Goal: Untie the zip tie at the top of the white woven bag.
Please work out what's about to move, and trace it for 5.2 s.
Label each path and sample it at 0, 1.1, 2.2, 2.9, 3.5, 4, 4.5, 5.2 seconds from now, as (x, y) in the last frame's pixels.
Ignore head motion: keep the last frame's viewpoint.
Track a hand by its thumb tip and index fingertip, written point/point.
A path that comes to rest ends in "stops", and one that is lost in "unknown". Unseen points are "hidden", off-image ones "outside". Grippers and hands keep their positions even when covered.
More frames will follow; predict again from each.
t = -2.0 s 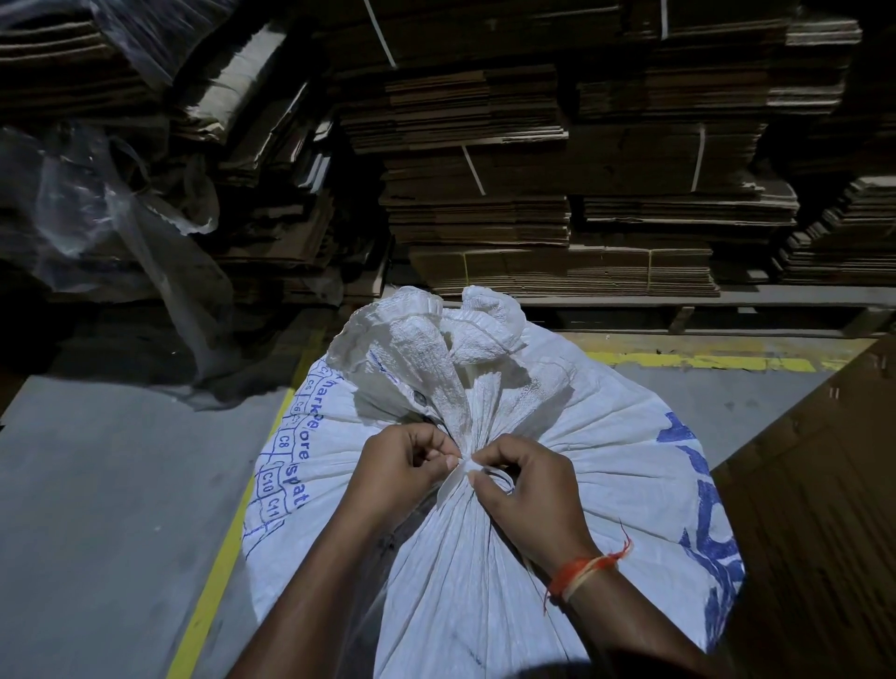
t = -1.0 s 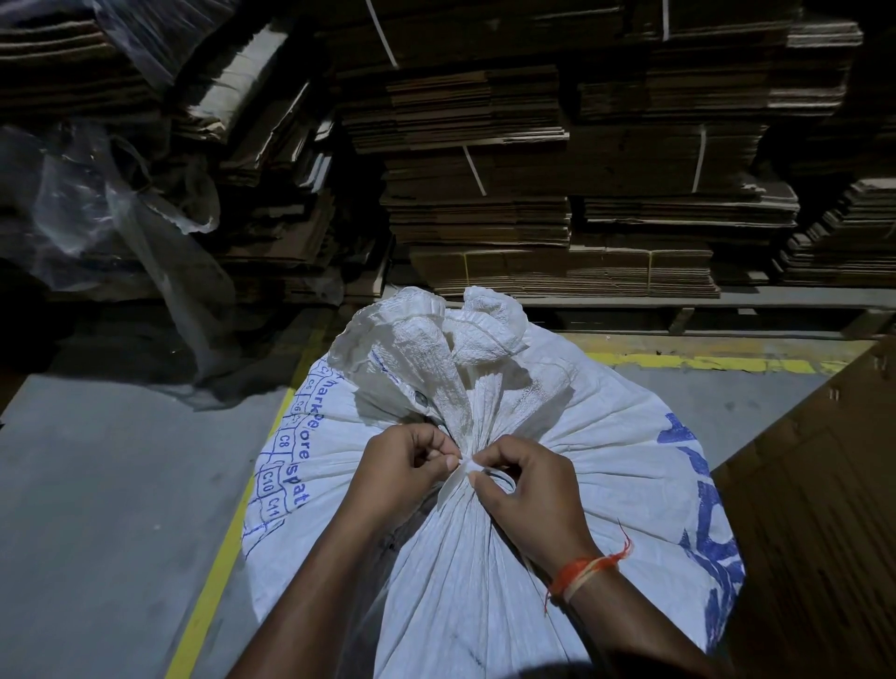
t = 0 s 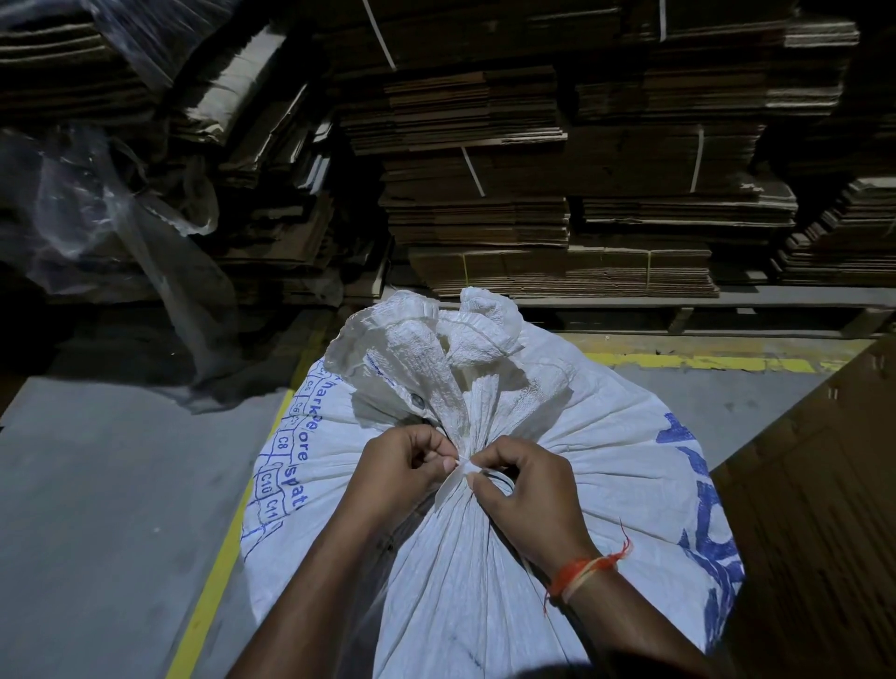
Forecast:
left hand: (450, 463)/(453, 465) (452, 462)/(455, 464) (455, 475)/(453, 471) (454, 474)/(452, 473) (456, 473)/(452, 471) (457, 471)/(453, 470) (472, 474)/(464, 461) (475, 472)/(465, 476)
right hand: (472, 475)/(475, 471) (471, 476)/(475, 471) (483, 484)/(488, 489) (476, 485)/(484, 491) (493, 490)/(497, 501) (472, 498)/(498, 516) (506, 486)/(503, 494) (495, 477)/(501, 485)

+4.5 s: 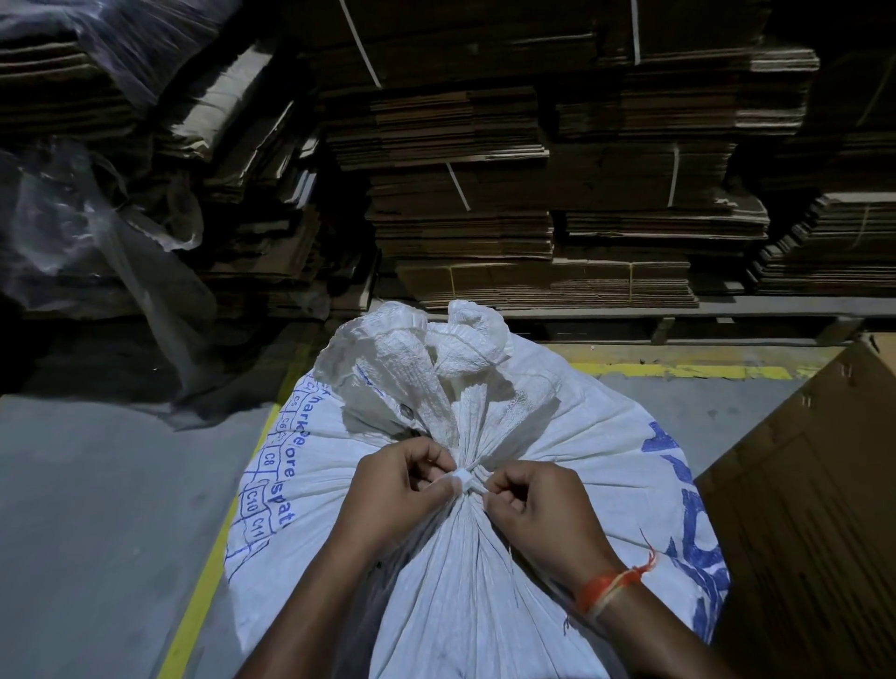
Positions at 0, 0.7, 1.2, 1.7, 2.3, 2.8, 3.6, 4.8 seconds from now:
left hand: (459, 487)/(451, 475) (462, 486)/(452, 490) stops
right hand: (493, 499)/(490, 507) (482, 490)/(488, 498) (480, 491)/(487, 500) (476, 490)/(480, 503) (482, 504)/(485, 516) (476, 507)/(486, 511) (481, 502)/(486, 510) (480, 498)/(481, 505)

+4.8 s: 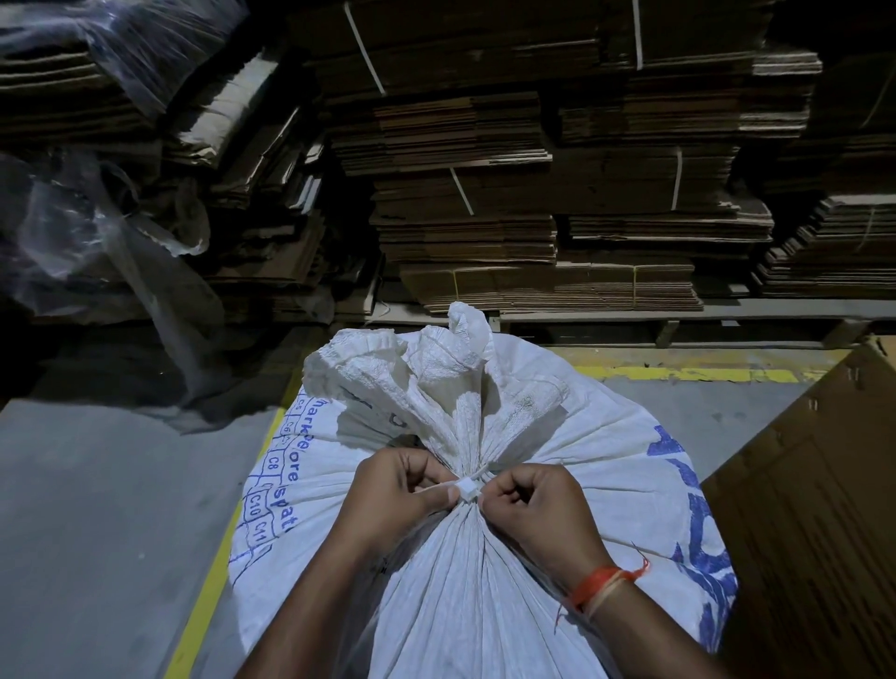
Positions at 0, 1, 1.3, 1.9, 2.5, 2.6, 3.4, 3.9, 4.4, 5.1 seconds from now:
left hand: (459, 497)/(455, 496) (454, 488)/(454, 477) (454, 488)/(453, 476) (455, 489)/(454, 478) (455, 489)/(453, 478) (455, 488)/(453, 478) (455, 492)/(454, 479) (454, 489)/(453, 479) (460, 488)/(456, 480) (452, 494)/(461, 473)
right hand: (485, 501)/(486, 509) (484, 495)/(486, 500) (479, 497)/(485, 500) (487, 497)/(489, 500) (489, 494)/(495, 494) (490, 500)/(493, 499) (483, 498)/(486, 501) (494, 499)/(494, 504) (466, 498)/(474, 463) (478, 498)/(475, 480)

